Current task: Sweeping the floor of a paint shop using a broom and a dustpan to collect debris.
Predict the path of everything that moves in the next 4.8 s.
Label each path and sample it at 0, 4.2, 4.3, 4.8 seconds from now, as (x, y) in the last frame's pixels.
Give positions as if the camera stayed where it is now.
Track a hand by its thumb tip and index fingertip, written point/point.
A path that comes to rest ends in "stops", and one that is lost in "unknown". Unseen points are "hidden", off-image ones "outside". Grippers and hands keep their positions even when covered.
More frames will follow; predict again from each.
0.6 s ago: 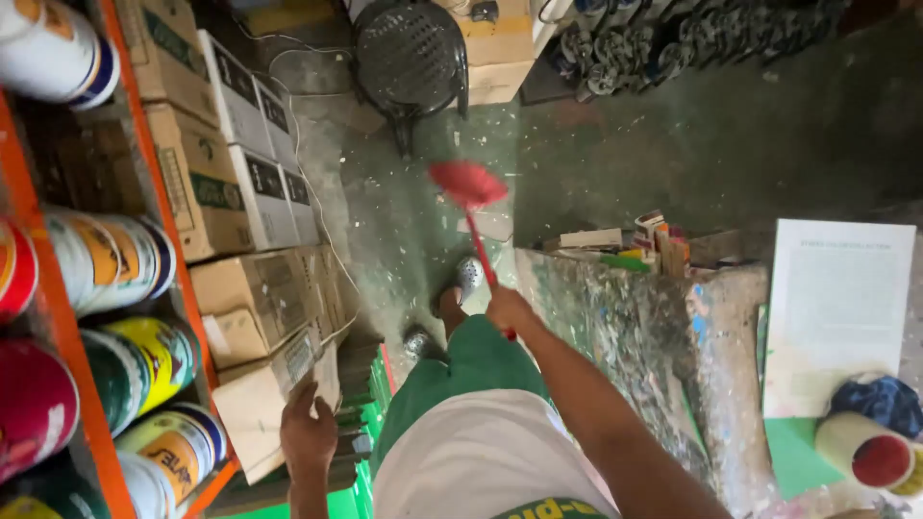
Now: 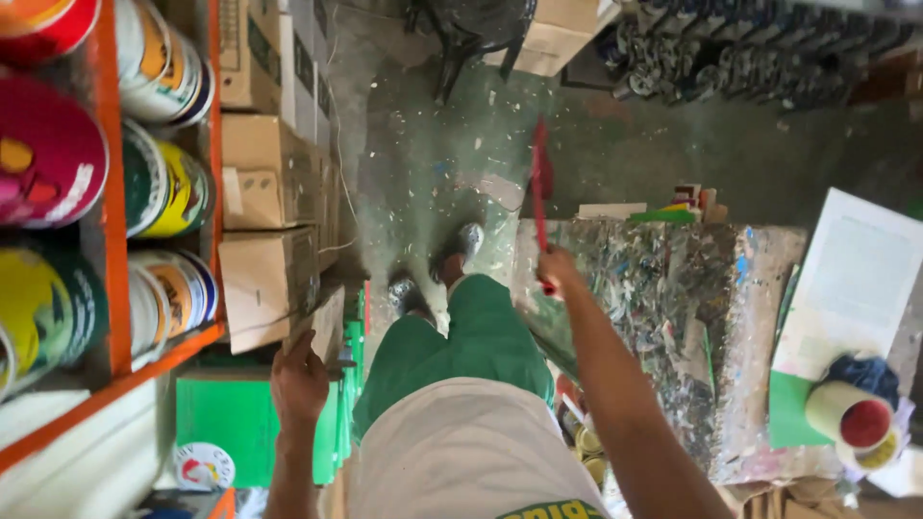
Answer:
red broom: (541, 213) (475, 442) (482, 430) (518, 302)
right hand: (539, 255)/(537, 256) (512, 481)/(508, 484) (517, 471)/(510, 470) (550, 376)/(551, 360)

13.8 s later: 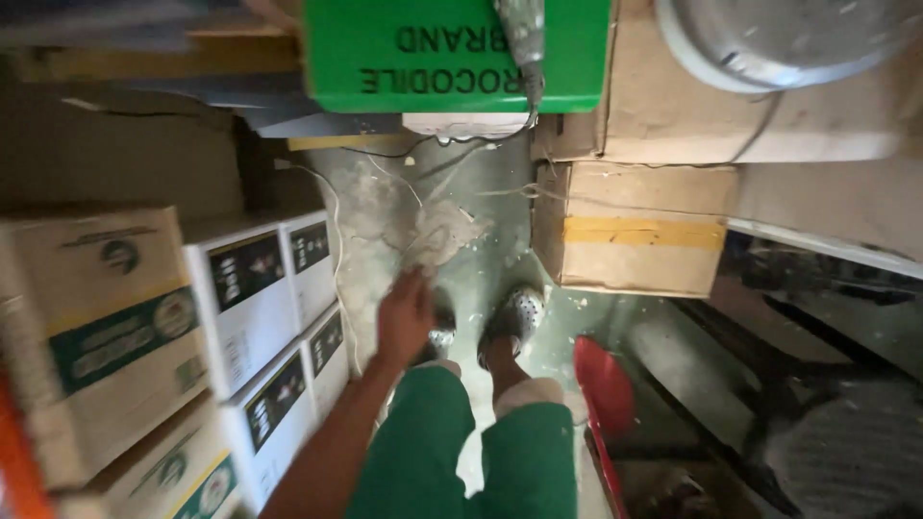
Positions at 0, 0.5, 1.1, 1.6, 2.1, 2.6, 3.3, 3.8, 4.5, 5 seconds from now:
red broom: hidden hidden outside (549, 429) (476, 481) outside outside (386, 476) outside (411, 496)
thin white cable: (483, 195) (726, 315) (761, 248) stops
left hand: (425, 290)/(427, 272) outside (355, 454)/(346, 426) outside/(160, 497) outside outside outside outside outside outside

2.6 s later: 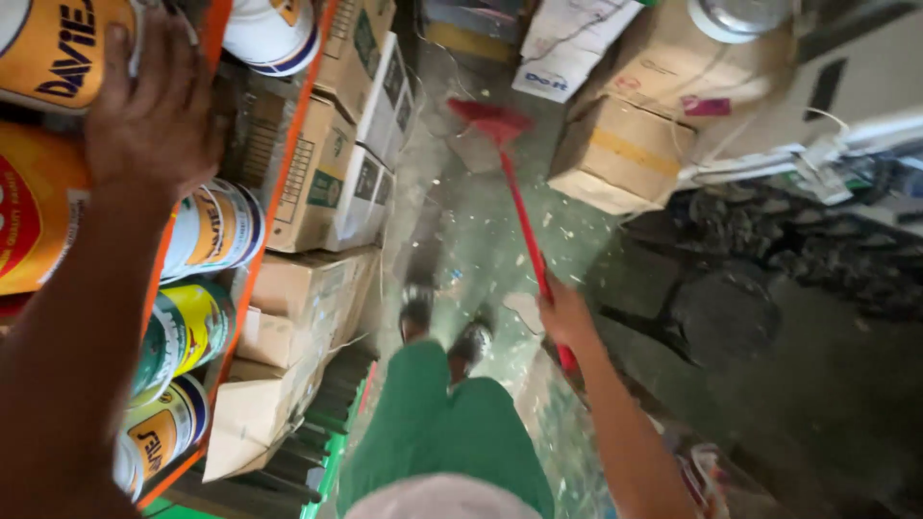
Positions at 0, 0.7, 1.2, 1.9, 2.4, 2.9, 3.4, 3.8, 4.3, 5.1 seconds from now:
red broom: (522, 216) (501, 247) (452, 202) (461, 268) (466, 216) (456, 314) (478, 167) (441, 143) (492, 276) (517, 346)
left hand: (227, 112)/(193, 31) (276, 148)/(260, 76) (273, 147)/(256, 74) (269, 140)/(251, 119) (277, 138)/(248, 133) unknown
right hand: (544, 293)/(541, 276) (536, 333)/(536, 319) (472, 263)/(472, 254) (491, 352)/(491, 326) (487, 302)/(490, 293) (512, 392)/(502, 361) (478, 228)/(480, 221) (459, 216)/(457, 187) (534, 351)/(529, 334) (540, 427)/(543, 410)

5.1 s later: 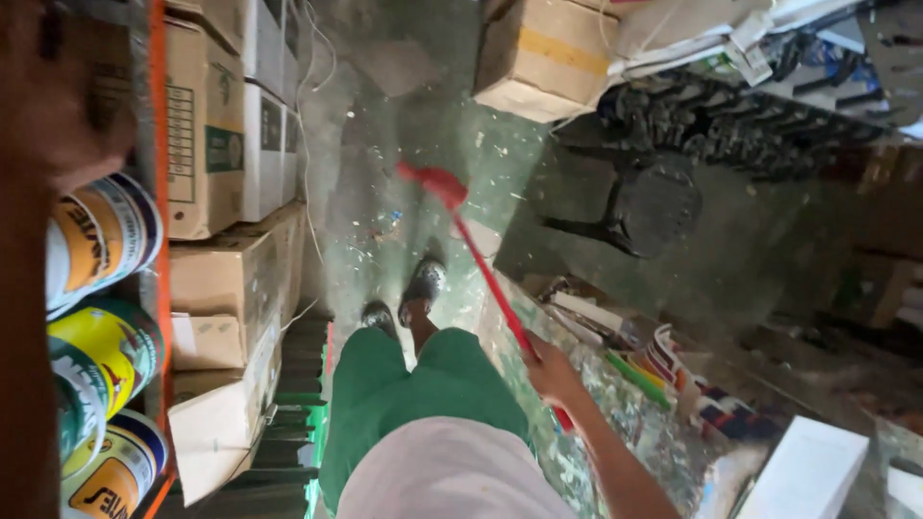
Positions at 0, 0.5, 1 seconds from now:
red broom: (487, 277) (489, 273) (509, 338)
right hand: (525, 348)/(523, 331) (486, 320)/(488, 315) (510, 393)/(506, 380)

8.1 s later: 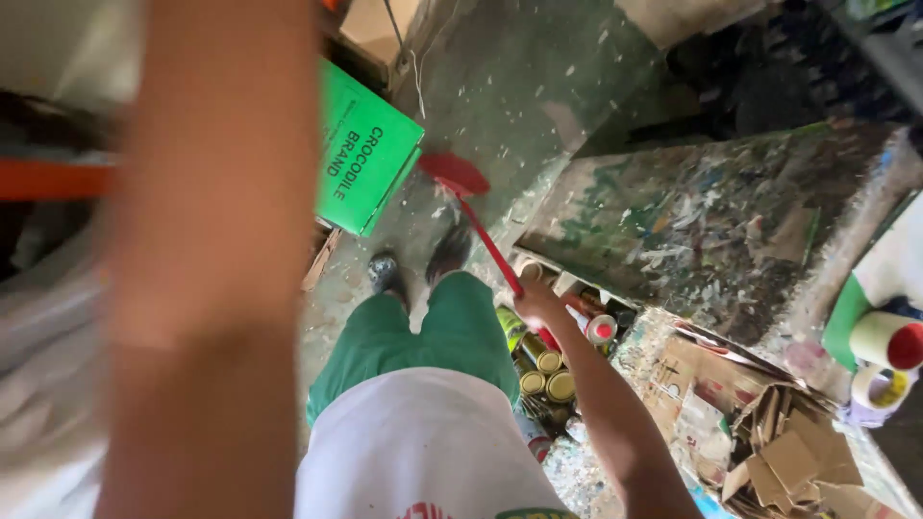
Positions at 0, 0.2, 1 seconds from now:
red broom: (489, 242) (535, 237) (520, 278)
right hand: (512, 303)/(515, 300) (557, 294)/(553, 300) (513, 321)/(510, 323)

